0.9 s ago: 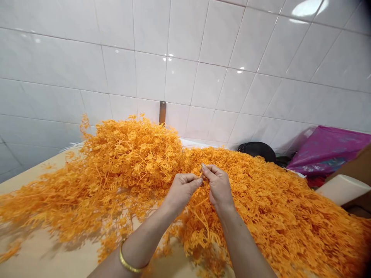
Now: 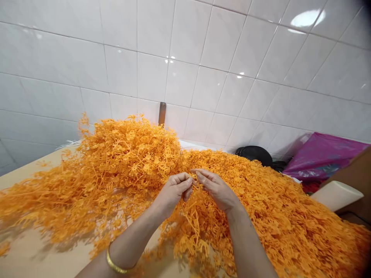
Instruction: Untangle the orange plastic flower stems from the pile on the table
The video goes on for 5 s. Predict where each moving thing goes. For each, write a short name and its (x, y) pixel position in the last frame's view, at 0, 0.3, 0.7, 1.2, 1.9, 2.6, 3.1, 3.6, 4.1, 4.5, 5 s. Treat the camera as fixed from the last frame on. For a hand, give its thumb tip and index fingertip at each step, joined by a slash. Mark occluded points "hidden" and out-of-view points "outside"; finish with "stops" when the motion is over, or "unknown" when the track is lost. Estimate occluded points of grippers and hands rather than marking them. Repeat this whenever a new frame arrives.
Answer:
orange plastic flower stem: (192, 221) (187, 227) (185, 227) (187, 225) (186, 224) (190, 228) (192, 225) (190, 221) (194, 223) (193, 221) (194, 225)
left hand: (194, 178)/(191, 188) (198, 188)/(190, 195) (198, 189)/(188, 197) (198, 187)/(196, 194) (193, 187)/(189, 193) (197, 185)/(195, 194) (195, 181)/(192, 191) (187, 175)/(184, 185) (192, 179)/(190, 188) (186, 174)/(186, 182) (193, 179)/(192, 188)
right hand: (199, 175)/(193, 175) (201, 172)/(204, 179) (224, 162)/(226, 171) (214, 168)/(215, 168) (192, 181)/(196, 190) (230, 164)/(232, 170) (199, 174)/(201, 181) (223, 164)/(224, 166) (209, 165)/(210, 174) (209, 168)/(206, 169) (199, 168)/(206, 181)

